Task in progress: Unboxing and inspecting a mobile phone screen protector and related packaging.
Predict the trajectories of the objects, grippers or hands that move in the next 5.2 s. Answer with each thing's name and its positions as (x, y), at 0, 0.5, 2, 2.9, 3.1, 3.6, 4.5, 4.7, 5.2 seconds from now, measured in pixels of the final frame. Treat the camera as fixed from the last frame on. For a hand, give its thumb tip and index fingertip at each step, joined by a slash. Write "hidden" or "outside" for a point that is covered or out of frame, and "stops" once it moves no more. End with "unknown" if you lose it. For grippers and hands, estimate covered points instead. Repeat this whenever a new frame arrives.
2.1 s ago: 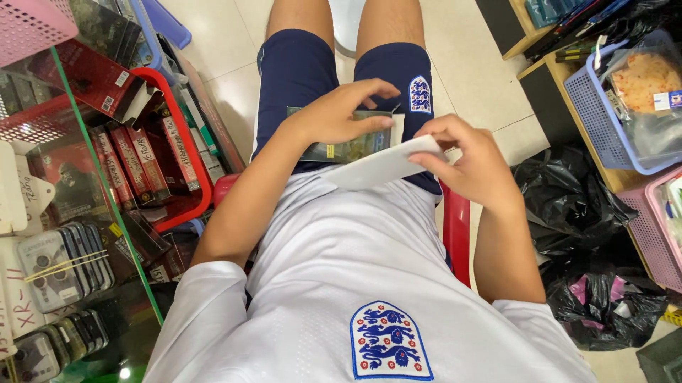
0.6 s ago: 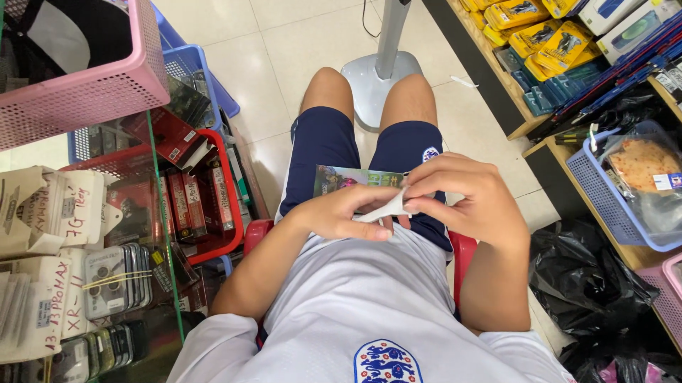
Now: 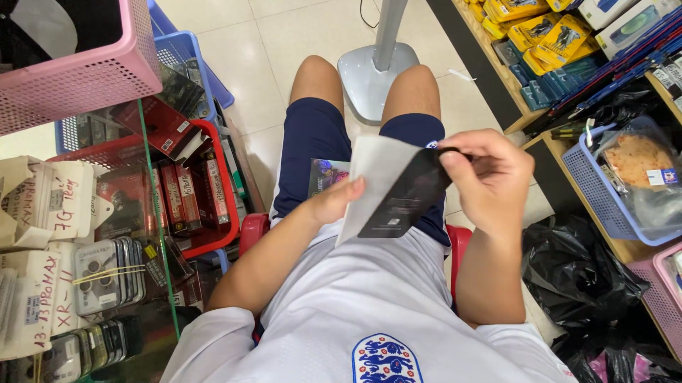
white foam sleeve: (375, 183) (364, 186) (374, 175) (373, 181) (377, 179) (385, 169) (465, 135) (452, 141) (444, 129)
black screen protector: (407, 197) (393, 194) (403, 184) (462, 144) (448, 137) hidden hidden hidden hidden
dark green holographic box: (332, 176) (332, 176) (332, 176) (332, 176) (332, 176) (332, 176) (358, 178) (358, 179) (364, 156)
left hand: (359, 178)/(406, 170) (363, 197)/(413, 184) (377, 174)/(405, 183) (361, 170)/(363, 161) (367, 169)/(370, 163) (374, 163)/(376, 157) (383, 218)/(400, 162) (382, 215)/(395, 167) (383, 181)/(375, 127)
right hand: (446, 153)/(451, 143) (423, 143)/(424, 133) (435, 154)/(436, 131) (529, 138)/(561, 130) (488, 130)/(530, 124) (390, 173)/(400, 120) (499, 121)/(518, 117) (482, 127)/(499, 107) (489, 130)/(511, 132)

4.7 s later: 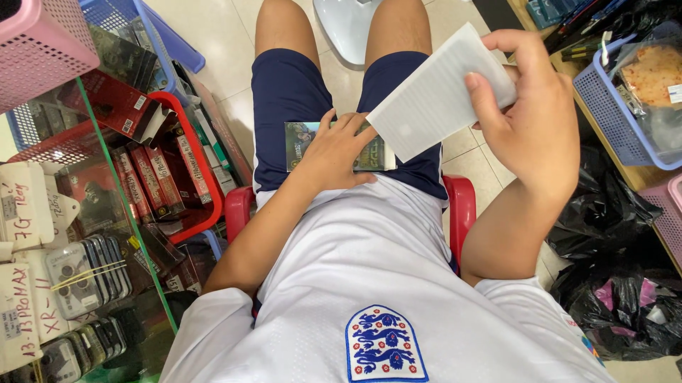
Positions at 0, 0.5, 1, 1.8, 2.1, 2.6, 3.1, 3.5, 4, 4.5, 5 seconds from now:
white foam sleeve: (439, 94) (428, 81) (392, 99) (386, 100) (380, 104) (381, 131) (395, 137) (360, 121) (340, 117) hidden hidden
dark green holographic box: (341, 147) (338, 124) (317, 122) (316, 131) (316, 134) (313, 133) (321, 134) (332, 132) (335, 121) (347, 135) (347, 134)
left hand: (372, 183)/(382, 129) (366, 149)/(347, 87) (346, 140)/(307, 99) (335, 155)/(304, 107) (340, 162)/(324, 90) (342, 163)/(335, 89) (343, 169)/(335, 97) (350, 174)/(349, 67) (353, 166)/(327, 79) (355, 176)/(345, 108) (359, 174)/(354, 124)
right hand: (473, 72)/(493, 44) (481, 75)/(509, 75) (440, 98)/(479, 107) (435, 97)/(469, 92) (430, 111)/(451, 101) (419, 140)/(448, 121) (427, 138)/(452, 107) (378, 126)/(408, 51) (348, 163)/(345, 97) (363, 147)/(380, 119) (363, 152)/(364, 125)

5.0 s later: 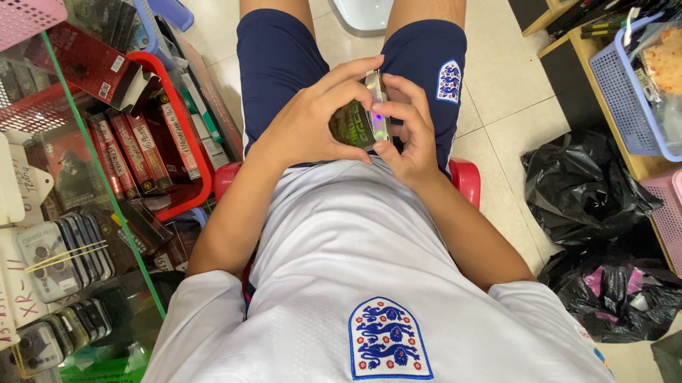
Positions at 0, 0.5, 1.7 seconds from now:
left hand: (369, 161)/(367, 107) (370, 162)/(364, 110) (368, 166)/(375, 75)
right hand: (375, 138)/(376, 107) (391, 138)/(380, 110) (394, 144)/(389, 84)

